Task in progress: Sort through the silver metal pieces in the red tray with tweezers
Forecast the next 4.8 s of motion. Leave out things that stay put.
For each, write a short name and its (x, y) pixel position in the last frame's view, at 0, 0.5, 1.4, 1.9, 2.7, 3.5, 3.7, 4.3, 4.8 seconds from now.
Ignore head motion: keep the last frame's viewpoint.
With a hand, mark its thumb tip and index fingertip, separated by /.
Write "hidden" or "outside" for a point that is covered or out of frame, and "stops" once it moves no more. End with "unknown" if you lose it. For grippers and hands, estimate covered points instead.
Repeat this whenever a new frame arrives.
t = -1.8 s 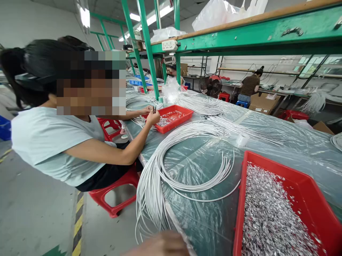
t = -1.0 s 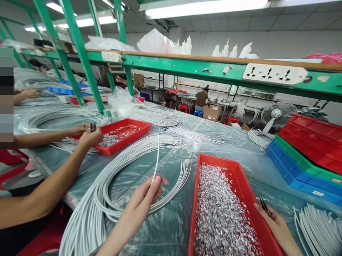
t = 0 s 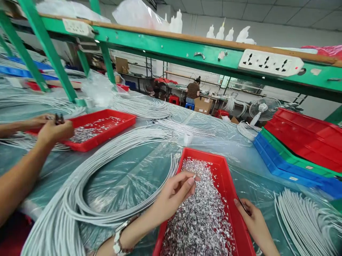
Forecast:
white cable: (191, 179) (195, 195) (194, 220) (195, 218) (195, 210) (197, 213) (197, 213) (198, 219) (190, 219)
small dark snips: (244, 207) (234, 202) (218, 207) (218, 205) (207, 200) (207, 204) (207, 202) (210, 207) (209, 213)
left hand: (195, 178)/(199, 184) (200, 190)/(200, 196) (201, 205)/(200, 213) (198, 202)/(199, 215) (197, 191)/(197, 207) (198, 193)/(196, 209) (198, 192)/(195, 208) (200, 200)/(194, 213) (195, 194)/(192, 213)
right hand: (234, 199)/(235, 208) (222, 196)/(221, 195) (204, 207)/(203, 205) (204, 206)/(204, 203) (205, 204)/(198, 196) (204, 205)/(196, 198) (204, 202)/(195, 200) (203, 206)/(197, 207) (201, 208)/(196, 205)

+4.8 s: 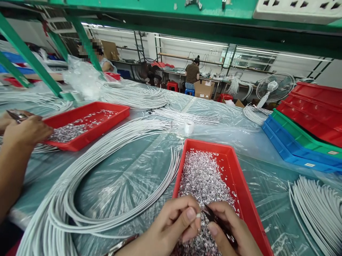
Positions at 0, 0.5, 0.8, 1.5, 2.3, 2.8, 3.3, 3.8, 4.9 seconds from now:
white cable: (197, 215) (206, 213) (207, 216) (207, 222) (207, 229) (207, 228) (210, 225) (211, 227) (211, 228)
small dark snips: (219, 224) (231, 225) (227, 224) (226, 225) (225, 229) (224, 225) (228, 216) stops
left hand: (198, 208)/(196, 229) (207, 206)/(204, 229) (209, 212)/(203, 233) (209, 223)/(208, 239) (209, 228)/(210, 244) (209, 227)/(211, 243) (207, 228)/(214, 233) (208, 225)/(211, 235) (214, 229)/(214, 240)
right hand: (208, 218)/(201, 212) (221, 230)/(207, 205) (220, 225)/(210, 223) (222, 228)/(217, 233) (225, 238)/(217, 236) (222, 236)/(215, 232) (216, 223)/(217, 225) (216, 232)/(217, 227) (216, 228)/(216, 226)

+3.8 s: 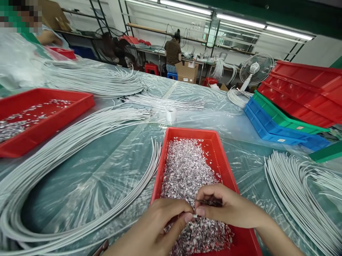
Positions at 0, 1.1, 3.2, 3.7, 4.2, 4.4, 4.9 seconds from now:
white cable: hidden hidden hidden (135, 192) (146, 172) (177, 162) (208, 201)
small dark snips: (209, 202) (210, 203) hidden (247, 176) (245, 175) (245, 176) (242, 194)
left hand: (189, 215)/(193, 223) (195, 218)/(195, 228) (117, 223)/(120, 216) (133, 195)/(131, 198) (148, 174)/(145, 182) (181, 167)/(182, 177) (211, 204)/(217, 209)

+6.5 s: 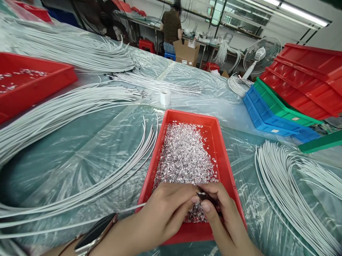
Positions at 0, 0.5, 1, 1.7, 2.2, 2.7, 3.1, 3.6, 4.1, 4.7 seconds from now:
white cable: (131, 208) (130, 209) (135, 206) (134, 205) (136, 204) (138, 204) (141, 203) (148, 202) (145, 204) (148, 201)
small dark snips: (208, 198) (211, 186) (218, 205) (213, 199) (211, 199) (209, 199) (213, 198) (218, 197) (219, 197) (219, 200)
left hand: (192, 197)/(189, 213) (186, 197)/(194, 202) (201, 196)/(196, 207) (196, 193)/(199, 201) (193, 191)/(199, 199) (196, 192)/(197, 202) (197, 194)/(197, 206) (198, 201)/(204, 203) (195, 204)/(206, 205) (194, 209)/(206, 208)
right hand: (203, 203)/(197, 191) (208, 191)/(201, 183) (210, 200)/(199, 193) (208, 197)/(199, 193) (210, 199)/(198, 195) (206, 200)/(198, 199) (203, 198)/(206, 206) (202, 201)/(207, 207) (203, 202)/(208, 206) (205, 203)/(210, 212)

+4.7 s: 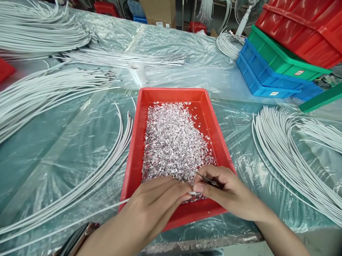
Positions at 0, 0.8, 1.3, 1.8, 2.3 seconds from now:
white cable: (118, 204) (106, 210) (101, 215) (100, 217) (97, 219)
small dark snips: (211, 182) (219, 192) (212, 194) stops
left hand: (182, 197)/(196, 192) (182, 181)/(185, 199) (185, 181)/(184, 207) (185, 181)/(185, 203) (183, 181)/(186, 193)
right hand: (195, 188)/(201, 197) (193, 193)/(193, 185) (193, 188)/(191, 189) (194, 189)/(191, 193) (195, 187)/(190, 194)

